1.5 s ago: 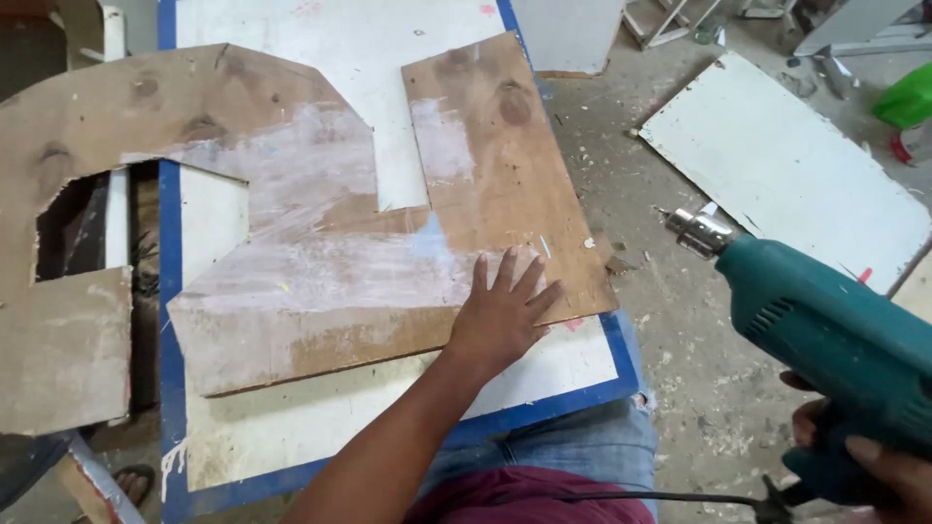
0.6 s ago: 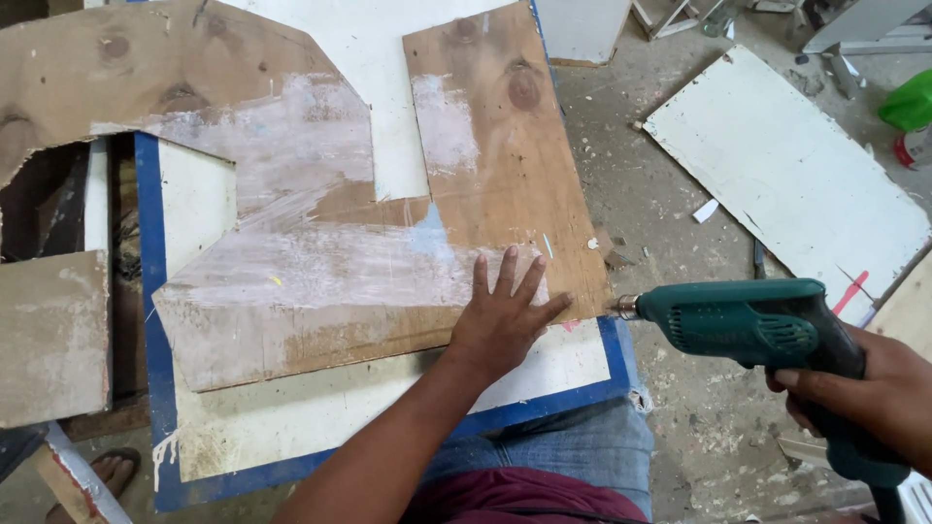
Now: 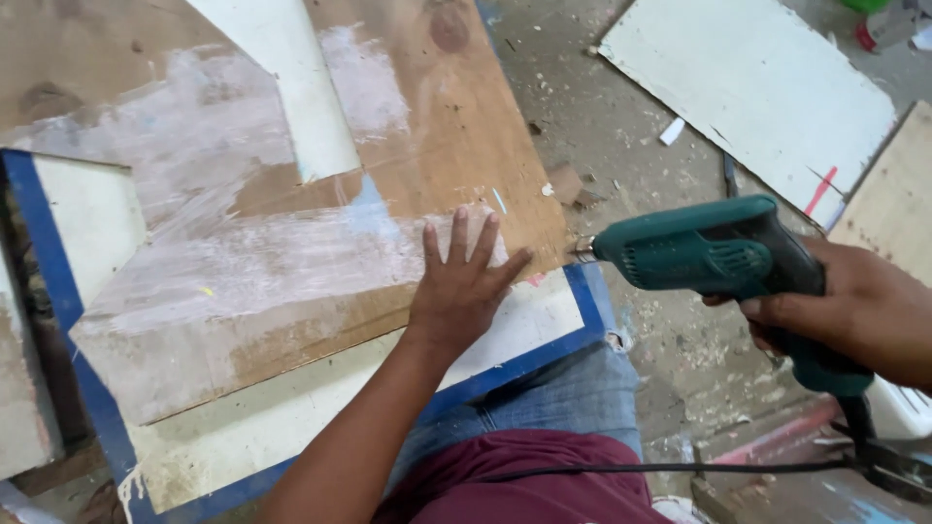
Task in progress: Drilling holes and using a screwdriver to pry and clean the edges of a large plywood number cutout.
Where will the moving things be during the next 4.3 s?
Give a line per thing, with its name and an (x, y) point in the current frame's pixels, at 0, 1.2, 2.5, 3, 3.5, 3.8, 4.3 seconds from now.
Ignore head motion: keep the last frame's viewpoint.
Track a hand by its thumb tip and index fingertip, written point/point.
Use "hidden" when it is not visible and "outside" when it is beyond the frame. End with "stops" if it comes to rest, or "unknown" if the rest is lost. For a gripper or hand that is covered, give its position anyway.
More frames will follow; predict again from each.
teal electric drill: (706, 255) (663, 217) (661, 233) (646, 236) (641, 236) (634, 240) (680, 173)
left hand: (510, 281)/(532, 251) (488, 282)/(534, 263) (499, 281)/(537, 255) (496, 280)/(537, 255) (488, 286)/(537, 262) (494, 282)/(536, 260) (500, 283)/(529, 262)
right hand: (742, 308)/(717, 294) (711, 293)/(717, 277) (737, 306)/(708, 238) (734, 308)/(700, 238) (718, 309)/(694, 254) (717, 307)/(694, 247) (753, 241)/(737, 209)

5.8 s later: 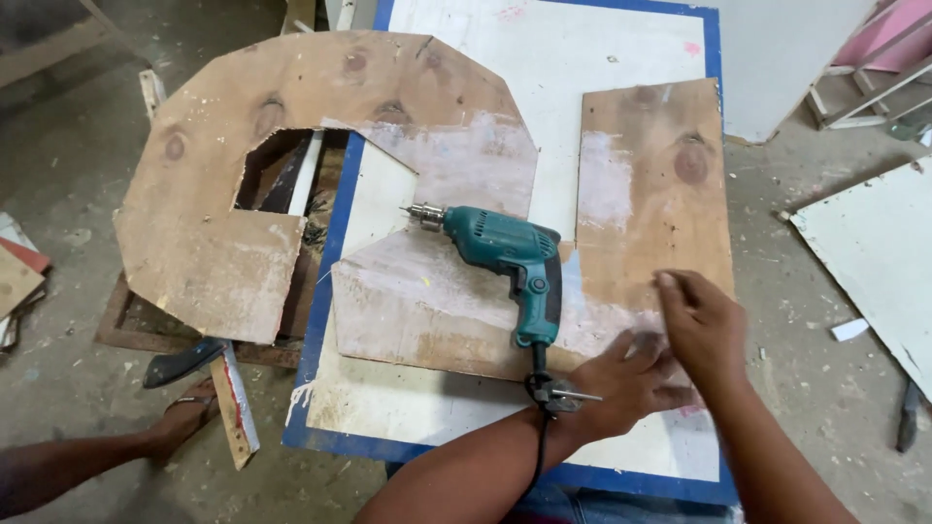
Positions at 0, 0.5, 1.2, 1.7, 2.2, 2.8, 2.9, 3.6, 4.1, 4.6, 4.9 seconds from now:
orange-handled screwdriver: hidden hidden hidden hidden hidden hidden hidden hidden (350, 158) (405, 182) (387, 166)
left hand: (656, 392)/(691, 388) (677, 390)/(667, 395) (413, 392)/(427, 340) (228, 354)/(225, 346) (242, 272)/(234, 284) (315, 237)/(313, 236) (320, 239)/(332, 212) (304, 274)/(304, 265) (295, 355)/(289, 321) (404, 194)/(389, 170) (401, 195)/(374, 196)
right hand: (648, 290)/(641, 292) (673, 328)/(674, 304) stops

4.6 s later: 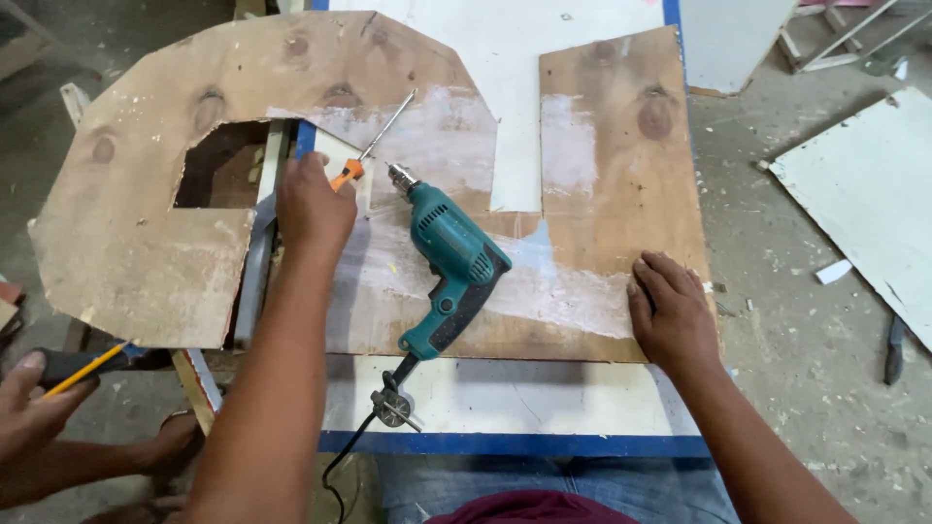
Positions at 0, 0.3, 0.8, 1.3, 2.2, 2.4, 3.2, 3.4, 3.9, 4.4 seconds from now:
orange-handled screwdriver: (351, 172) (332, 157) (641, 275) (733, 285) (751, 397) (736, 423) (751, 434) (743, 442) (899, 426) (871, 324)
left hand: (350, 185)/(331, 161) (349, 186)/(322, 190) (659, 294)/(638, 298) (632, 299)/(646, 284) (657, 283)/(664, 281) (647, 277)/(652, 267) (669, 293)/(675, 288) (672, 294)/(681, 287) (701, 323)/(709, 315) (716, 358)/(724, 347)
right hand: (632, 288)/(637, 265) (632, 289)/(635, 264) (693, 284)/(637, 265) (706, 270)/(690, 294) (742, 415)/(753, 374) (725, 441)/(736, 405) (739, 453)/(755, 415) (746, 469)/(742, 457) (891, 466)/outside (808, 316)/(852, 285)

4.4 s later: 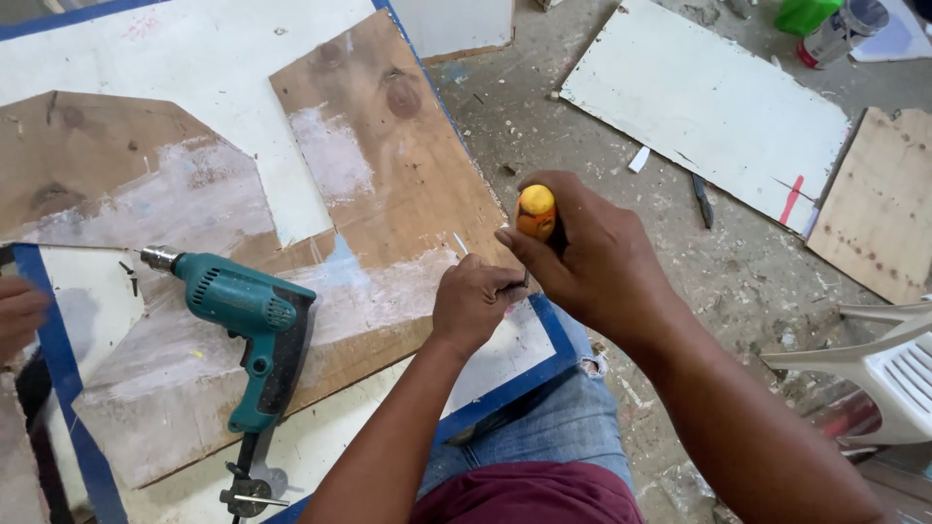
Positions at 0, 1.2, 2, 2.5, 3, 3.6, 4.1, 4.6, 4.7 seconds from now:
orange-handled screwdriver: (534, 226) (578, 248) (550, 243) (546, 244) (560, 241) (546, 243) (550, 246) (544, 247) (556, 243)
right hand: (509, 236)/(526, 196) (550, 258)/(594, 237) (568, 244)/(542, 199) (553, 255)/(540, 215) (543, 253)/(580, 211) (555, 238)/(540, 192) (561, 242)/(537, 199) (554, 244)/(532, 207) (551, 251)/(553, 205)

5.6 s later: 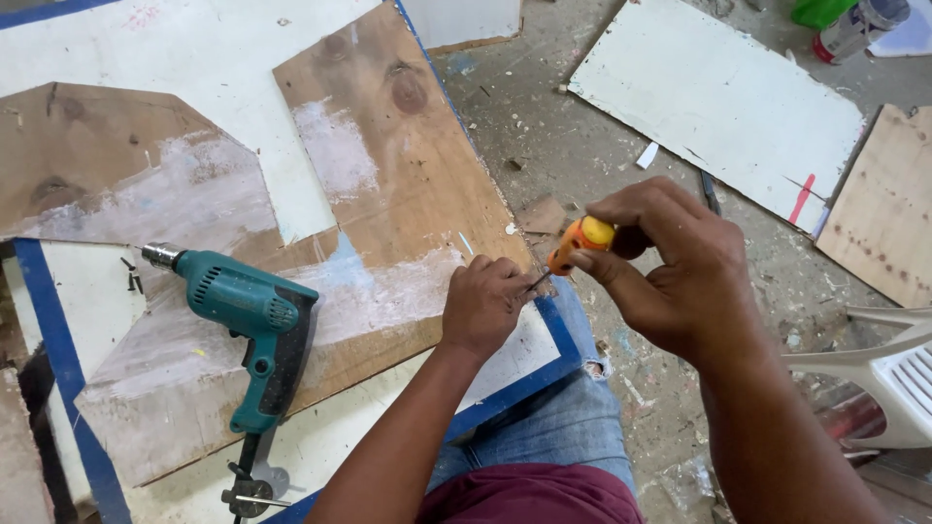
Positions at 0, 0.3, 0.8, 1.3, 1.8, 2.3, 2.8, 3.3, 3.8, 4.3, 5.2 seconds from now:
orange-handled screwdriver: (566, 253) (564, 256) (575, 262) (584, 262) (590, 250) (587, 268) (605, 253) (586, 254) (592, 254) stops
left hand: (533, 292)/(537, 280) (533, 293)/(536, 283) (532, 290)/(538, 281) (538, 291)/(541, 278) (588, 268)/(587, 261) (588, 267)/(578, 276) (627, 275)/(622, 246) (580, 254)/(570, 272) (604, 274)/(583, 267) (612, 268)/(609, 264) (598, 267)/(583, 274)
right hand: (575, 255)/(582, 221) (579, 251)/(565, 188) (578, 255)/(558, 215) (549, 254)/(626, 268) (538, 249)/(641, 256) (546, 307)/(494, 279) (557, 251)/(522, 236) (612, 170)/(582, 159) (617, 169)/(590, 150) (532, 249)/(504, 228) (570, 202)/(547, 185)

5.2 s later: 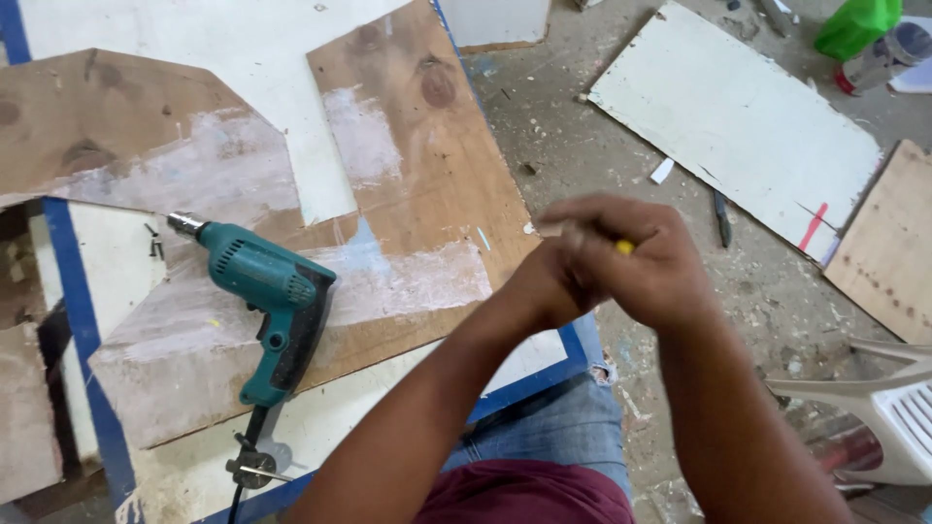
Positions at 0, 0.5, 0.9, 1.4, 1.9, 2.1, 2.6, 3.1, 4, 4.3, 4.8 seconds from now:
orange-handled screwdriver: (615, 252) (604, 257) (624, 237) (611, 263) (616, 287) (610, 256) (612, 275) (619, 266) (616, 265) (619, 267) (588, 296)
left hand: (611, 266)/(595, 273) (605, 267)/(591, 273) (611, 279)/(600, 281) (608, 270)/(590, 266) (612, 280)/(595, 276) (621, 283)/(597, 278) (599, 283)/(580, 283) (607, 284)/(594, 290) (620, 294)/(634, 252) (615, 292)/(608, 277) (525, 298)/(520, 256)
right hand: (594, 195)/(572, 177) (625, 187)/(604, 169) (580, 206)/(560, 192) (568, 278)/(535, 257) (579, 341)/(525, 318) (585, 208)/(557, 189) (571, 317)/(526, 297) (608, 214)/(581, 202) (591, 290)/(550, 259) (588, 267)/(556, 246) (599, 272)/(562, 255)

